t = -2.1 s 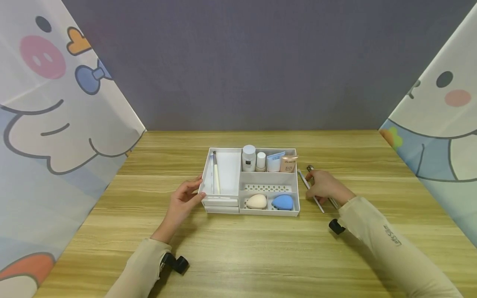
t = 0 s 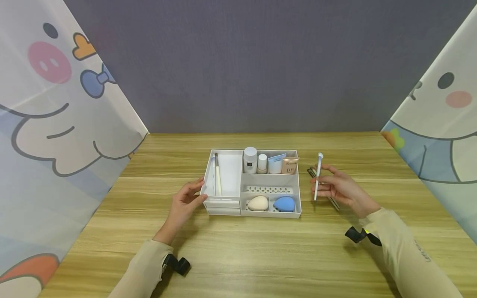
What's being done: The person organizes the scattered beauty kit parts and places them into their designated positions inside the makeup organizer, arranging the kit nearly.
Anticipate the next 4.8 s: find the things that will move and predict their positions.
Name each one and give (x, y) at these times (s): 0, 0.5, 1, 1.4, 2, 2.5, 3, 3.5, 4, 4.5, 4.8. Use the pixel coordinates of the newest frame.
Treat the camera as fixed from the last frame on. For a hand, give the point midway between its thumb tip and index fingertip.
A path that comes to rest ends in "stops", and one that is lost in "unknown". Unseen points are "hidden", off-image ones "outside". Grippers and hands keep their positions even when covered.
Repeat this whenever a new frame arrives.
white makeup brush with pale blue neck: (317, 176) (318, 168) (309, 161) (297, 158) (274, 159) (260, 162) (247, 163) (235, 164) (229, 167) (222, 174) (226, 175)
right hand: (320, 174) (319, 164) (311, 157) (298, 154) (274, 155) (259, 157) (245, 157) (233, 161) (226, 168) (222, 172) (222, 172)

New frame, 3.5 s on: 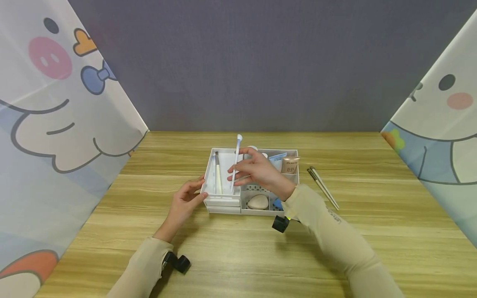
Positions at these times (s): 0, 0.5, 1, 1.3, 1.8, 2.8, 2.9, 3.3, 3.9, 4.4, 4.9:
white makeup brush with pale blue neck: (236, 163) (229, 166) (223, 173) (227, 174) stops
right hand: (234, 160) (227, 167) (223, 170) (223, 171) (227, 169) (253, 171) (256, 172) (270, 176) (297, 178) (314, 177) (325, 179)

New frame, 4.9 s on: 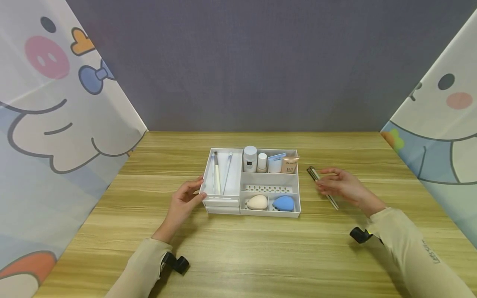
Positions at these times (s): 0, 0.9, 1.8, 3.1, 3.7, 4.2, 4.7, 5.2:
cream makeup brush with dark tip: (322, 189) (320, 189) (316, 195) (320, 184) (323, 173) (322, 166) (322, 159) (315, 155)
right hand: (324, 179) (322, 186) (319, 197) (322, 187) (322, 176) (323, 167) (322, 161) (315, 156)

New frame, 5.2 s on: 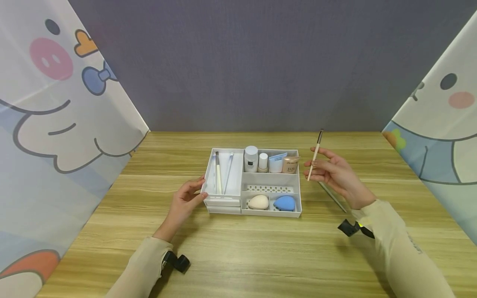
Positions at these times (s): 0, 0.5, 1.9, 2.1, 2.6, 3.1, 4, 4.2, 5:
cream makeup brush with dark tip: (315, 155) (298, 153) (253, 168) (249, 171) (240, 167) (234, 164) (220, 173) stops
right hand: (315, 156) (297, 155) (252, 173) (247, 174) (237, 173) (230, 171) (226, 173) (226, 172) (248, 171)

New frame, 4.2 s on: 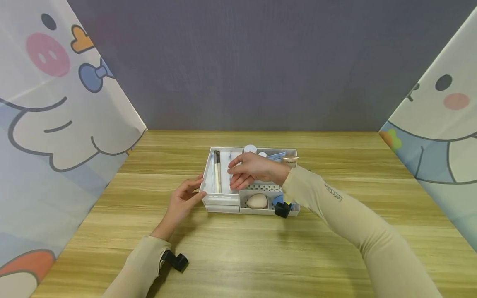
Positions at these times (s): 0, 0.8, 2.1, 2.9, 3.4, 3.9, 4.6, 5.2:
right hand: (226, 171) (247, 170) (306, 169) (326, 174) (330, 181) (332, 192) (332, 197) (332, 199)

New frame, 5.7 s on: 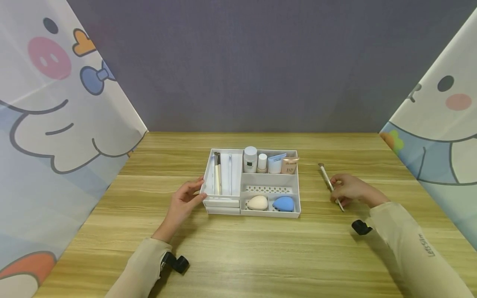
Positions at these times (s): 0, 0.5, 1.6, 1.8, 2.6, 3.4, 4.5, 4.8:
pale makeup brush with brown bristles: (331, 187) (331, 181) (324, 166) (322, 164) (305, 158) (288, 159) (251, 170) (247, 172)
right hand: (333, 195) (333, 187) (327, 171) (324, 169) (307, 163) (287, 165) (252, 177) (246, 182)

